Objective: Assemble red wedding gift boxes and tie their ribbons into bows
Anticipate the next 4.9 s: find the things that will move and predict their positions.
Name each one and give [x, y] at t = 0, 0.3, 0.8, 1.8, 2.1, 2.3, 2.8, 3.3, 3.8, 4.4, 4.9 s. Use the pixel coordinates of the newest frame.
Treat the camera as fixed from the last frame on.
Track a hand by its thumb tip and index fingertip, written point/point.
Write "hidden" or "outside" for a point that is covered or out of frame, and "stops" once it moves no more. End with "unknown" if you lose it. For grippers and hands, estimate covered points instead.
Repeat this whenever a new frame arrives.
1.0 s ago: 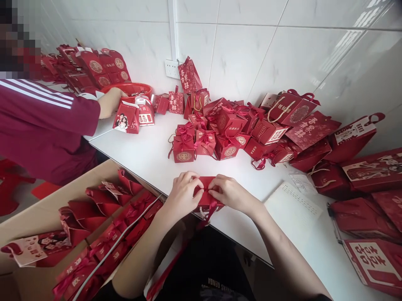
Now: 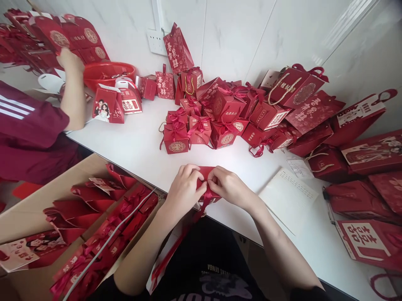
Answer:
left hand: [202, 181]/[202, 183] [202, 179]/[204, 181] [200, 179]/[202, 180] [201, 176]/[201, 178] [200, 176]/[201, 177] [198, 173]/[199, 173] [185, 172]/[183, 173] [183, 172]/[180, 168] [165, 163]/[166, 165] [176, 167]/[170, 163] [177, 168]/[176, 164]
right hand: [211, 181]/[211, 185] [212, 182]/[211, 185] [210, 182]/[208, 183] [213, 183]/[212, 185] [220, 189]/[226, 189] [236, 185]/[245, 187] [265, 185]/[266, 186] [227, 192]/[234, 198] [248, 186]/[253, 193] [283, 195]/[286, 196] [323, 198]/[319, 197]

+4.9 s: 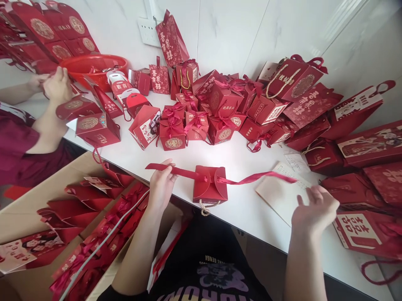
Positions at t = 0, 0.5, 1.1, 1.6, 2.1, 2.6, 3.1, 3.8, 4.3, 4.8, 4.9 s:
red satin ribbon: [210, 178] [210, 178] [210, 177] [211, 176] [211, 177] [210, 176] [211, 175] [211, 177] [225, 183] [221, 119] [221, 118]
left hand: [173, 165]/[173, 160] [190, 174]/[186, 167] [181, 167]/[178, 164] [180, 168]/[175, 164] [175, 167]/[169, 163] [172, 166]/[165, 162] [162, 164]/[159, 163] [146, 158]/[142, 168] [181, 132]/[178, 144] [209, 135]/[210, 130] [209, 134]/[209, 129]
right hand: [320, 190]/[316, 190] [224, 173]/[228, 188] [234, 173]/[234, 169] [241, 174]/[246, 170] [242, 174]/[249, 166] [264, 174]/[271, 172] [290, 175]/[289, 178] [314, 170]/[306, 176] [276, 140]/[267, 146] [234, 131]/[235, 117] [233, 132]/[237, 118]

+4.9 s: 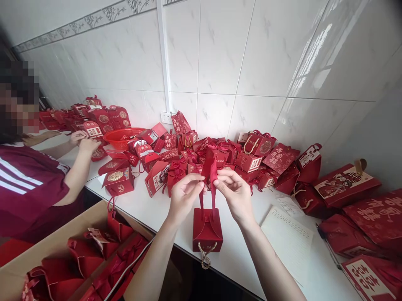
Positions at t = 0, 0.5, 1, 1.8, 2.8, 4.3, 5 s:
small red gift box with rope handles: [207, 230] [207, 230] [207, 230] [207, 230] [209, 228] [215, 238] [216, 242]
red satin ribbon: [209, 174] [210, 178] [209, 186] [214, 191] [210, 219] [213, 232] [215, 235]
left hand: [203, 183]/[204, 180] [217, 190]/[215, 190] [209, 182]/[209, 186] [215, 192]/[215, 193] [166, 210]/[163, 216] [200, 239]/[188, 246] [200, 235]/[188, 246]
right hand: [215, 182]/[217, 173] [214, 180]/[217, 180] [222, 190]/[236, 173] [217, 196]/[214, 192] [262, 220]/[273, 216] [226, 228]/[233, 238] [230, 230]/[238, 243]

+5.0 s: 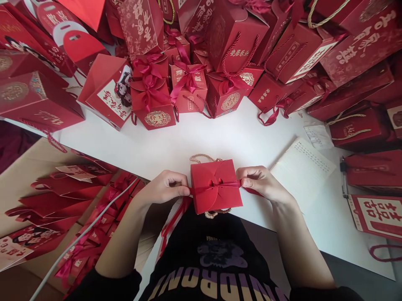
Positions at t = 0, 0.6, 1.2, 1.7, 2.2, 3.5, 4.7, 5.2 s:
small red gift box with rope handles: [215, 186] [215, 193] [214, 195] [214, 199] [214, 204] [217, 195] [220, 200] [217, 199]
red satin ribbon: [215, 185] [214, 193] [204, 192] [212, 183] [224, 186] [216, 186] [223, 188] [222, 189]
left hand: [194, 190]/[178, 196] [192, 192]/[186, 207] [197, 208]/[194, 194] [201, 187]/[201, 193] [233, 180]/[237, 192] [205, 187]/[214, 191] [220, 182]/[215, 186] [219, 181]/[214, 184]
right hand: [240, 180]/[245, 190] [226, 196]/[211, 193] [222, 187]/[207, 182] [219, 183]/[217, 174] [221, 179]/[223, 179] [225, 192]/[228, 193] [232, 186]/[228, 189] [230, 203]/[224, 201]

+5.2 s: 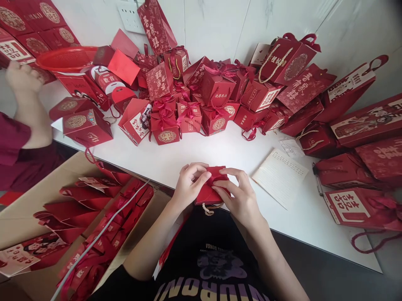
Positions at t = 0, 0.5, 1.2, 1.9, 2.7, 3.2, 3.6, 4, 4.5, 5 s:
small red gift box with rope handles: [210, 186] [212, 186] [213, 185] [214, 188] [216, 191] [218, 191] [218, 189] stops
red satin ribbon: [212, 177] [213, 183] [212, 181] [214, 186] [217, 184] [219, 184] [218, 182] [220, 184] [218, 181] [217, 180]
left hand: [210, 171]/[208, 176] [200, 180]/[198, 187] [201, 186]/[200, 193] [196, 184]/[194, 189] [213, 186]/[213, 184] [213, 185]/[213, 186] stops
right hand: [218, 186]/[214, 185] [236, 187]/[224, 187] [218, 188]/[228, 197] [231, 187]/[238, 192] [201, 172]/[195, 167] [199, 171]/[196, 169] [205, 157]/[206, 160] [233, 183]/[233, 197] [232, 178]/[231, 175] [213, 159]/[222, 165]

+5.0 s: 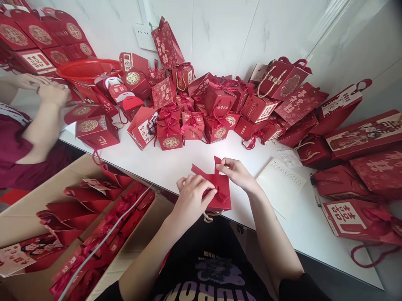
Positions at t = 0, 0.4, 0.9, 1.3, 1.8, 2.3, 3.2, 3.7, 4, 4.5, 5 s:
small red gift box with rope handles: [217, 193] [218, 193] [216, 192] [212, 192] [214, 192] [214, 192] [213, 189] [208, 190] [212, 191] [215, 192] [215, 190]
left hand: [212, 189]/[212, 193] [212, 188]/[218, 178] [213, 188]/[217, 182] [196, 184]/[191, 185] [203, 187]/[193, 198] [201, 187]/[192, 197] [197, 176]/[195, 170] [199, 187]/[205, 181] [201, 173]/[208, 173] [212, 185]/[215, 187] [212, 186]/[214, 188]
right hand: [214, 165]/[222, 171] [213, 167]/[218, 174] [220, 199]/[233, 207] [223, 193]/[231, 203] [229, 189]/[235, 201] [231, 189]/[237, 197] [236, 200]/[229, 199] [203, 207]/[197, 198] [216, 210]/[207, 207] [212, 216]/[207, 216] [212, 220]/[207, 223]

